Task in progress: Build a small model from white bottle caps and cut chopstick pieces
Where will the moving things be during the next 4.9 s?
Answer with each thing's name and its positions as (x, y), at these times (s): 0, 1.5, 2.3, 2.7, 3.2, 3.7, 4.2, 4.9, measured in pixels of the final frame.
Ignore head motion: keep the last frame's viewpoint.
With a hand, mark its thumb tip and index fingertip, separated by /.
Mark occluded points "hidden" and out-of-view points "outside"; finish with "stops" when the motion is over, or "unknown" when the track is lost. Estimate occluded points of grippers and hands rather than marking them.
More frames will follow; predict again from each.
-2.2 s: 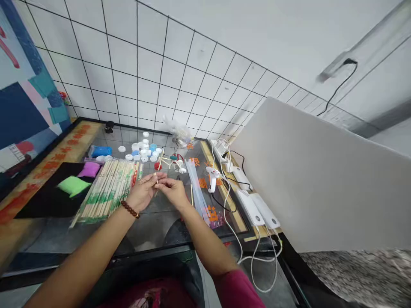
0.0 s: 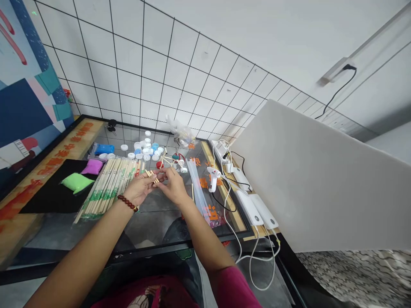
bunch of short cut chopstick pieces: (150, 174) (157, 179) (139, 167) (149, 171) (155, 176) (159, 181) (160, 179) (164, 185)
single cut chopstick piece: (156, 181) (162, 182) (170, 200) (175, 210) stops
left hand: (159, 176)/(159, 172) (166, 182)/(164, 184) (143, 165)/(146, 164) (155, 172)/(157, 171) (162, 177)/(162, 177) (166, 183)/(166, 184) (168, 184)/(166, 185) (171, 184)/(170, 186)
right hand: (156, 184)/(157, 172) (155, 192)/(156, 171) (152, 184)/(151, 185) (155, 175)/(152, 173) (158, 185)/(158, 167) (156, 192)/(155, 170) (154, 194)/(155, 169) (162, 178)/(163, 177)

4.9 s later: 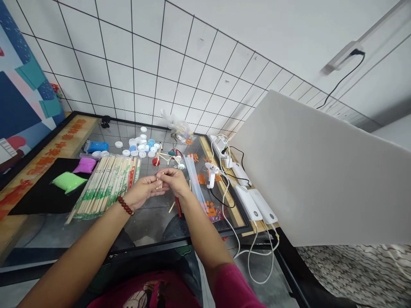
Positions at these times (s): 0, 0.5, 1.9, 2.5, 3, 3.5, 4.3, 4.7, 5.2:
bunch of short cut chopstick pieces: (159, 183) (159, 184) (155, 175) (139, 173) (144, 172) (147, 172) (146, 169) (149, 171) (155, 173)
red-handled scissors: (178, 153) (178, 153) (178, 153) (178, 153) (178, 153) (181, 146) (156, 172) (174, 176) (168, 183)
left hand: (166, 182)/(166, 183) (166, 183)/(165, 185) (162, 176)/(163, 175) (146, 168)/(146, 169) (152, 170)/(150, 172) (154, 169)/(152, 172) (152, 171)/(152, 173) (157, 171)/(156, 172) (160, 176)/(161, 175)
right hand: (156, 175)/(158, 175) (156, 175)/(155, 176) (167, 173)/(168, 167) (178, 192)/(172, 192) (179, 153)/(182, 150) (187, 143)/(188, 140) (159, 181)/(156, 178) (165, 184)/(168, 180) (159, 191)/(170, 183)

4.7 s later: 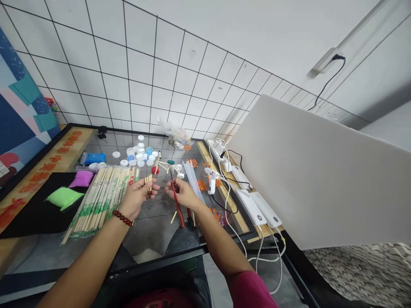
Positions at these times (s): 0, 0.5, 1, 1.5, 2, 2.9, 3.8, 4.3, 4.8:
bunch of short cut chopstick pieces: (148, 181) (154, 182) (156, 185) (159, 187) (158, 189) (157, 189) (154, 185) (155, 187) (149, 186)
red-handled scissors: (173, 185) (168, 192) (166, 194) stops
left hand: (156, 180)/(156, 181) (160, 185)/(160, 184) (157, 188)/(155, 196) (160, 190)/(162, 194) (159, 190)/(159, 196) (158, 192)/(157, 198) (157, 186)/(156, 195) (161, 190)/(157, 196) (159, 185)/(154, 192)
right hand: (165, 193)/(168, 189) (160, 201)/(170, 192) (162, 197)/(168, 195) (164, 199)/(167, 196) (165, 199)/(168, 195) (166, 201)/(169, 197) (166, 199)/(170, 199) (164, 202)/(166, 199) (166, 198)/(168, 197)

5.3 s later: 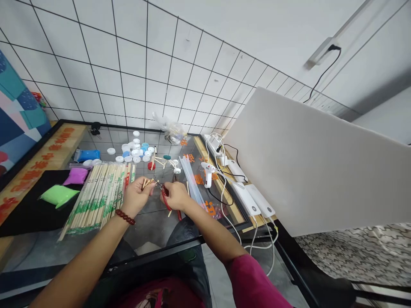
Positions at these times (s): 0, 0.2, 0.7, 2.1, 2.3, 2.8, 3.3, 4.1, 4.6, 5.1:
bunch of short cut chopstick pieces: (147, 182) (148, 180) (151, 183) (154, 185) (156, 189) (155, 191) (151, 186) (156, 188) (155, 186) (156, 184)
red-handled scissors: (163, 190) (164, 190) (163, 190) (169, 183) (170, 180) (172, 180) (165, 183) (175, 180) (164, 186) (167, 185)
left hand: (155, 183)/(150, 190) (153, 182)/(153, 187) (154, 185)/(155, 186) (164, 184)/(158, 191) (167, 191)/(162, 195) (163, 188)/(163, 189) (158, 182)/(156, 183) (163, 186)/(162, 189) stops
right hand: (162, 195)/(164, 194) (162, 193)/(165, 193) (161, 195)/(164, 195) (163, 185)/(164, 187) (159, 184)/(163, 185) (161, 182)/(166, 184) (155, 190)/(166, 180) (159, 187)/(165, 176) (157, 195)/(161, 179) (154, 197)/(160, 177)

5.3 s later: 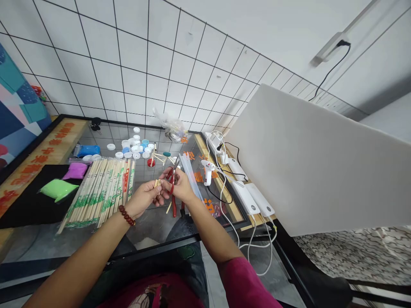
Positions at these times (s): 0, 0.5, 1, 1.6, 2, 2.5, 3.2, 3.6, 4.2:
bunch of short cut chopstick pieces: (157, 184) (157, 185) (150, 174) (151, 179) (151, 180) (152, 179) (153, 179) stops
red-handled scissors: (173, 177) (172, 176) (172, 179) (160, 182) (161, 182) (162, 181) (164, 185) stops
left hand: (167, 188)/(166, 190) (166, 189)/(164, 192) (156, 176)/(158, 176) (157, 178)/(157, 178) (158, 177)/(156, 179) (162, 181)/(161, 181) (158, 182)/(158, 185) (159, 185)/(155, 190) (159, 187)/(157, 189)
right hand: (159, 182)/(164, 174) (157, 184)/(165, 177) (160, 189)/(171, 182) (150, 190)/(162, 177) (152, 189)/(161, 176) (154, 189)/(162, 176) (155, 200)/(166, 185) (157, 197)/(166, 189) (163, 192)/(166, 189)

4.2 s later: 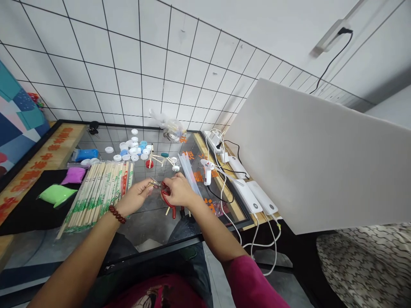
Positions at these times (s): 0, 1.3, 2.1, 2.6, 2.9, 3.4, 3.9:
right hand: (162, 194)/(165, 191) (157, 200)/(163, 191) (158, 195)/(162, 188) (158, 196)/(162, 187) (155, 199)/(161, 189) (154, 197)/(161, 189) (158, 196)/(163, 189)

